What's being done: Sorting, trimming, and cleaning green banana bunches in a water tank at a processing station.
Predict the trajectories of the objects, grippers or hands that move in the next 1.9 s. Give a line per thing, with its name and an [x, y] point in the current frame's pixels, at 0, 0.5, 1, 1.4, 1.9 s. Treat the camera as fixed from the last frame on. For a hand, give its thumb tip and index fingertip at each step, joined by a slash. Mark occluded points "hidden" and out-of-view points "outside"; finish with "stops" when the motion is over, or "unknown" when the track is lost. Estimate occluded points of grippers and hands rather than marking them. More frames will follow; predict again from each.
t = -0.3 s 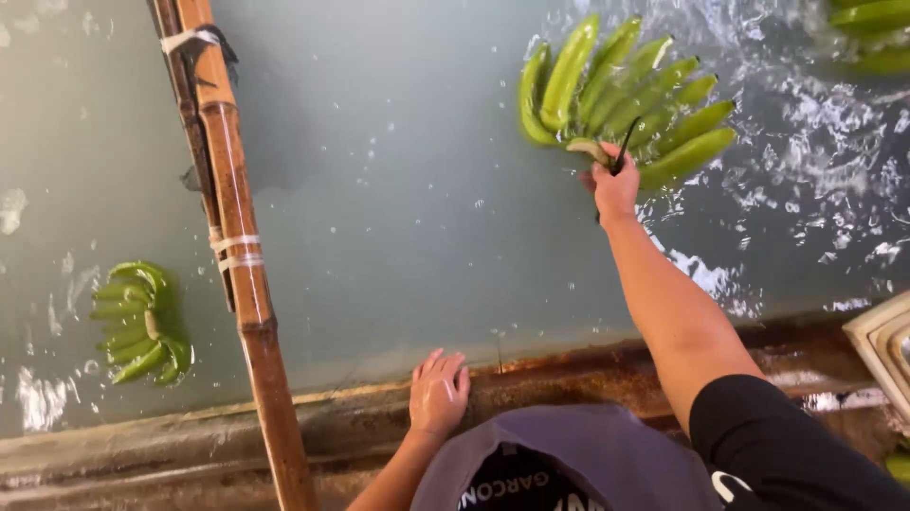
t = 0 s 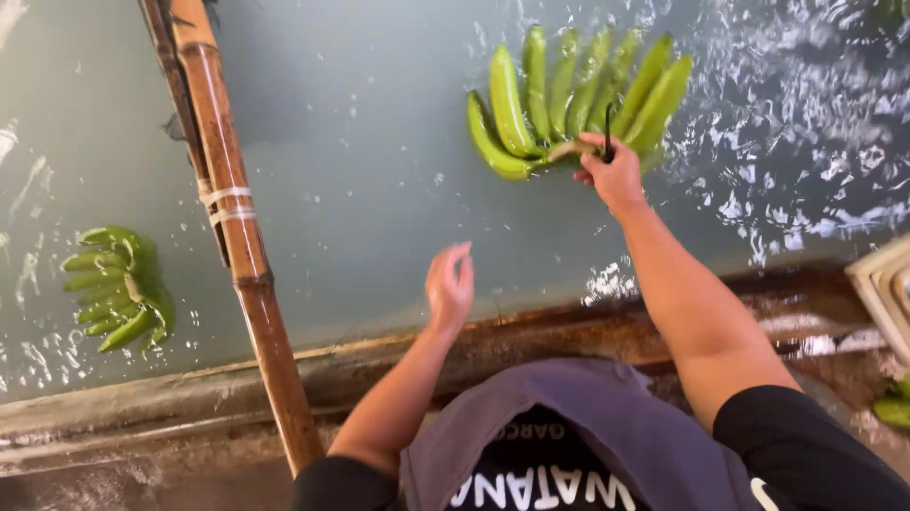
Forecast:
large green banana bunch: [580, 102] [530, 154] [498, 184] [492, 191] [503, 178]
curved knife with black handle: [609, 142] [694, 258] [710, 266] [721, 257] [713, 244]
left hand: [470, 258]/[468, 247] [562, 194]/[546, 175] [450, 169]/[468, 173] [446, 177]/[470, 173] [464, 175]/[490, 163]
right hand: [587, 152]/[586, 136] [702, 266]/[703, 256] [729, 278]/[725, 268] [742, 270]/[740, 264] [735, 258]/[731, 248]

